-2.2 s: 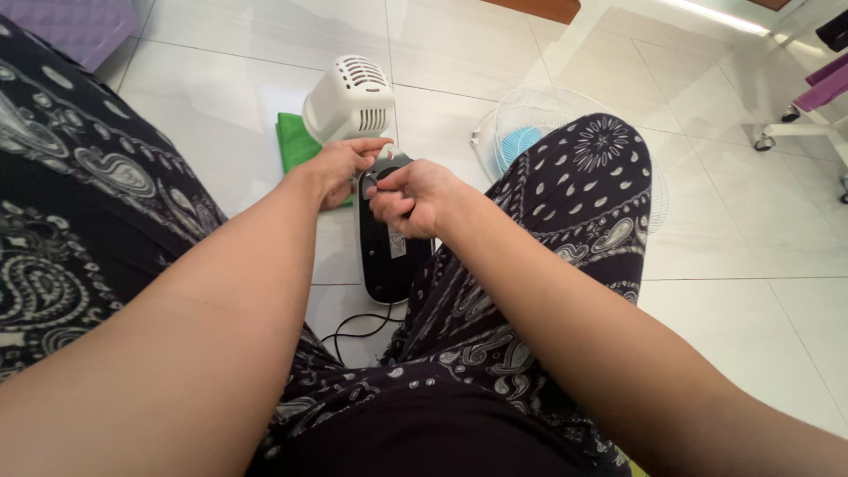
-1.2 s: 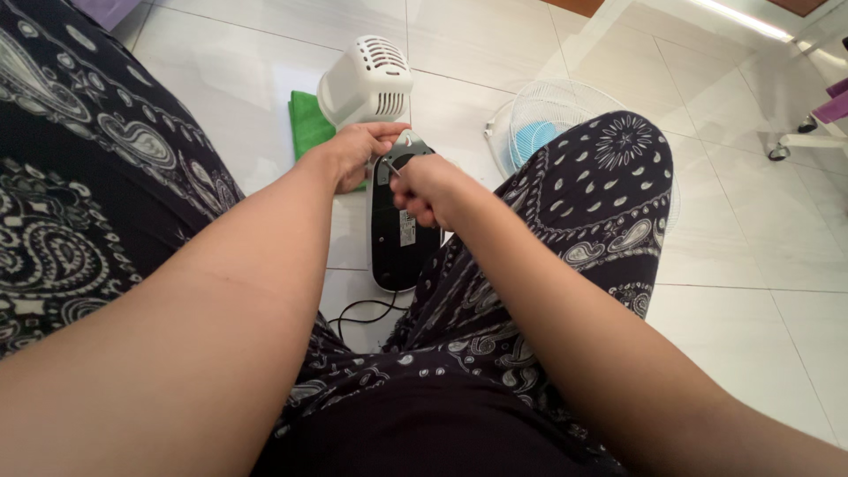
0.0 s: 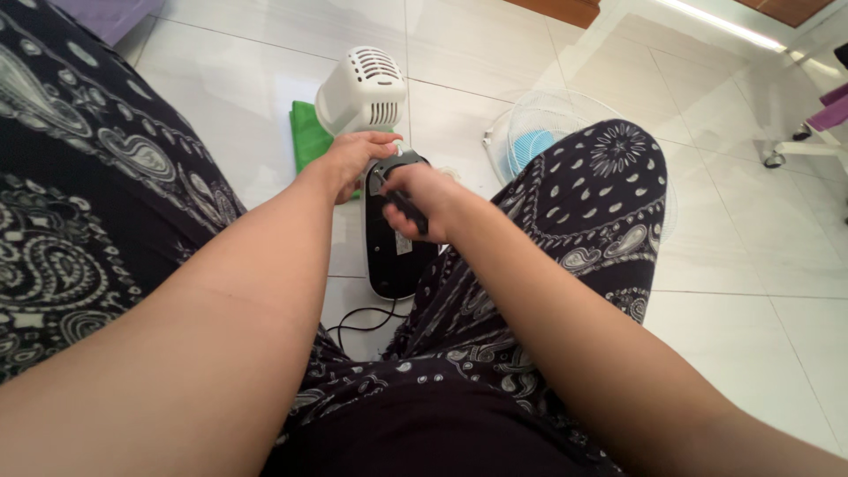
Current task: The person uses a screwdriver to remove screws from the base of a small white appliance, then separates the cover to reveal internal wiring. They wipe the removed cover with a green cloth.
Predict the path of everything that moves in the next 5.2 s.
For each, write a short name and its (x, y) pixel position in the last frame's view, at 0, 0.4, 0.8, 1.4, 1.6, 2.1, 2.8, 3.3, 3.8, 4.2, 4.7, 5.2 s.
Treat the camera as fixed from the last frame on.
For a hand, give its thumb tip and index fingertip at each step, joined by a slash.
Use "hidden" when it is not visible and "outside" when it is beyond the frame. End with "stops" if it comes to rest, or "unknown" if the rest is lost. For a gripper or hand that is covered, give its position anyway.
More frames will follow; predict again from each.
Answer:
right hand: (384, 187)/(390, 196) (391, 196)/(392, 197) (388, 186)/(387, 190) (389, 204)/(393, 208) (387, 177)/(384, 188) (390, 198)/(395, 203) (396, 199)/(400, 203) (400, 179)/(388, 185) (406, 182)/(387, 188) (404, 198)/(402, 200) (394, 178)/(385, 184) (389, 184)/(390, 194)

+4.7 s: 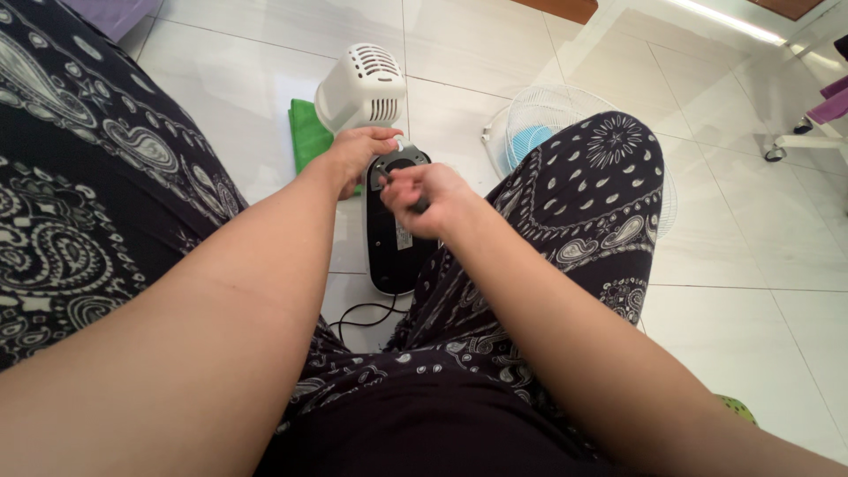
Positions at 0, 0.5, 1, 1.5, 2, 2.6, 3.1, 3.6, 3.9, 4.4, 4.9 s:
right hand: (393, 172)/(384, 178) (388, 178)/(390, 187) (389, 196)/(387, 195) (388, 179)/(379, 188) (413, 166)/(396, 178) (398, 188)/(390, 201) (399, 204)/(395, 200) (399, 181)/(392, 180) (391, 201)/(391, 207) (409, 194)/(388, 192) (409, 187)/(384, 209)

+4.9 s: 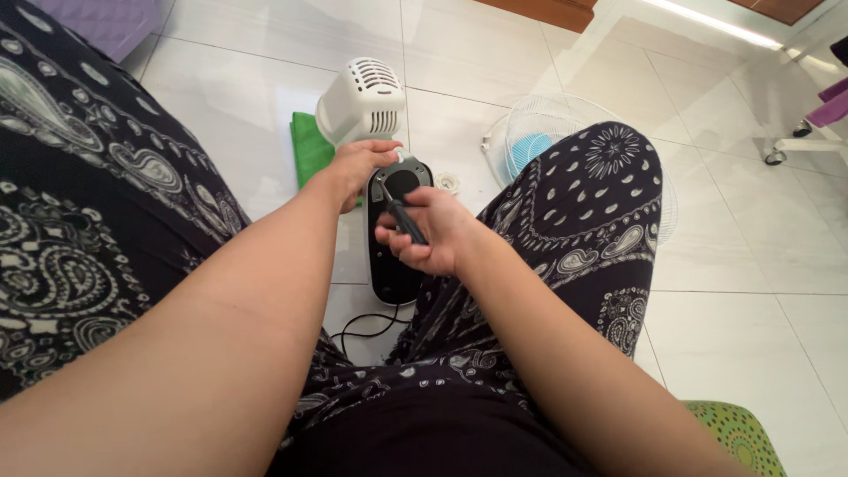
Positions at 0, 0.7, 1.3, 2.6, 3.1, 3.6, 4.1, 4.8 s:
right hand: (407, 197)/(382, 219) (414, 217)/(408, 228) (410, 213)/(406, 229) (403, 207)/(392, 218) (383, 207)/(386, 213) (385, 194)/(384, 199) (397, 186)/(393, 198) (387, 286)/(396, 295)

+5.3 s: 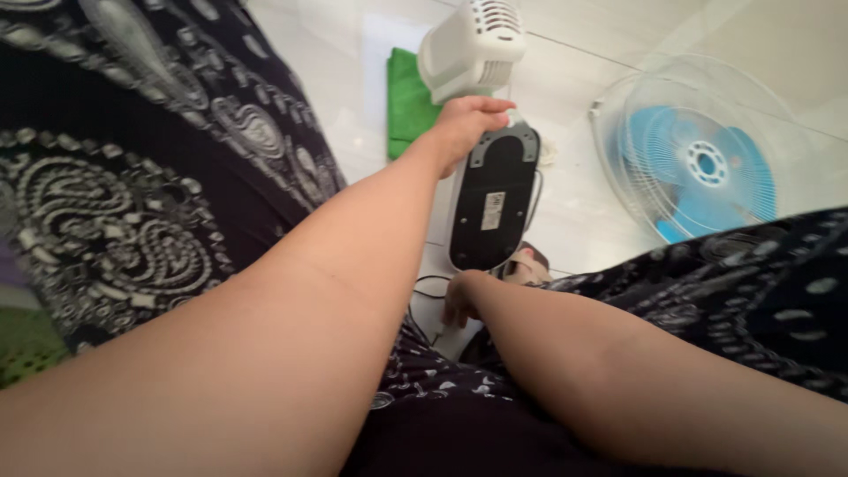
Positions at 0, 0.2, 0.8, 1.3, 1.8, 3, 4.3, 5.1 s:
black-handled screwdriver: hidden hidden hidden hidden hidden (584, 197) (596, 138) (595, 220)
grey U-shaped metal bracket: (507, 130) (507, 130) (507, 130) (507, 130) (507, 130) (507, 130) (531, 139) (575, 182)
left hand: (506, 117)/(516, 106) (505, 118)/(514, 107) (508, 124)/(515, 111) (507, 119)/(515, 108) (506, 117)/(514, 108) (498, 116)/(499, 126) (511, 119)/(513, 116) (497, 127)/(498, 125)
right hand: (451, 322)/(462, 324) (449, 324)/(459, 326) (448, 323)/(457, 323) (444, 325)/(451, 323) (445, 331)/(451, 329) (555, 156)/(564, 165) (535, 132)/(537, 127) (584, 184)/(600, 189)

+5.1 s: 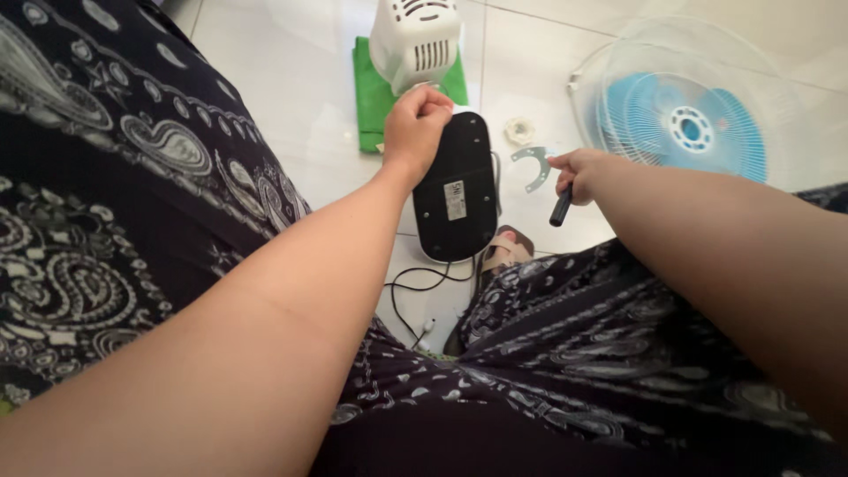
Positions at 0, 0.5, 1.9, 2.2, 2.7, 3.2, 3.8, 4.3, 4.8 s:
white table fan body with black base: (445, 151) (447, 151) (447, 135) (444, 129) (451, 132) (451, 139) (452, 132) (435, 128) (423, 128)
black-handled screwdriver: (566, 196) (543, 199) (520, 138) (508, 134) (523, 154) (524, 169) (512, 178) (507, 200) (496, 192)
grey U-shaped metal bracket: (539, 160) (523, 164) stops
left hand: (445, 113)/(446, 112) (448, 117)/(449, 112) (439, 167)/(421, 119) (449, 119)/(432, 76) (455, 120)/(442, 85) (454, 128)/(441, 95) (455, 120)/(442, 84) (438, 118)/(423, 82) (425, 117)/(409, 79)
right hand: (550, 162)/(567, 164) (535, 161)/(539, 165) (453, 76)/(466, 107) (464, 69)/(467, 98) (525, 134)/(511, 138) (534, 128)/(523, 130) (520, 129)/(505, 129) (505, 148)/(495, 159) (478, 152)/(483, 157)

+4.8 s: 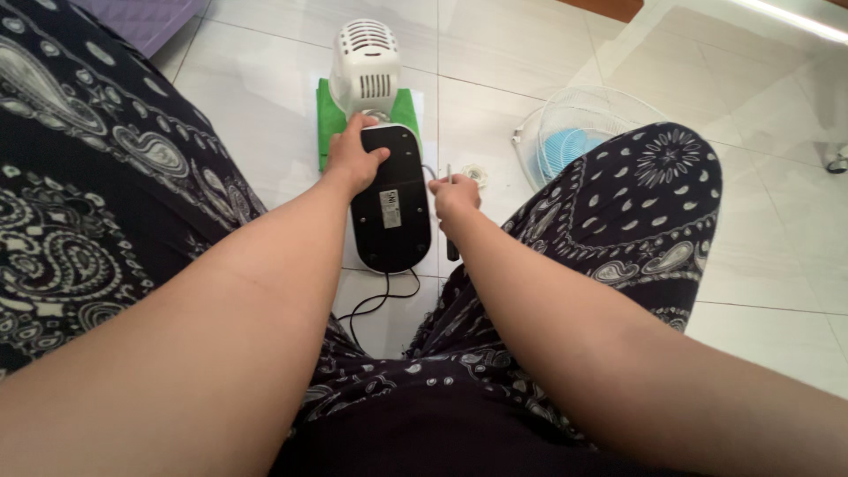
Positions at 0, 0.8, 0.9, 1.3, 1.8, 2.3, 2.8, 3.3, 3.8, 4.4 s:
white table fan body with black base: (384, 164) (388, 166) (387, 161) (386, 125) (392, 109) (378, 186) (365, 206) (361, 258) (362, 248) (362, 235)
black-handled screwdriver: (450, 220) (451, 166) (451, 164) (456, 155) (464, 136) (479, 102) (472, 103) (509, 179) (467, 194) (524, 103)
left hand: (386, 155)/(372, 124) (364, 120)/(366, 141) (359, 118)/(364, 139) (318, 67)/(358, 82) outside/(354, 13) outside/(369, 5) outside/(298, 20) (456, 208)/(462, 113) (404, 145)/(441, 105) (418, 143)/(411, 131)
right hand: (433, 185)/(438, 190) (378, 123)/(391, 142) (374, 119)/(389, 138) (368, 79)/(388, 99) (439, 16)/(432, 53) (435, 60)/(419, 103) (465, 104)/(440, 141) (483, 121)/(458, 116) (434, 126)/(423, 138) (572, 80)/(543, 54)

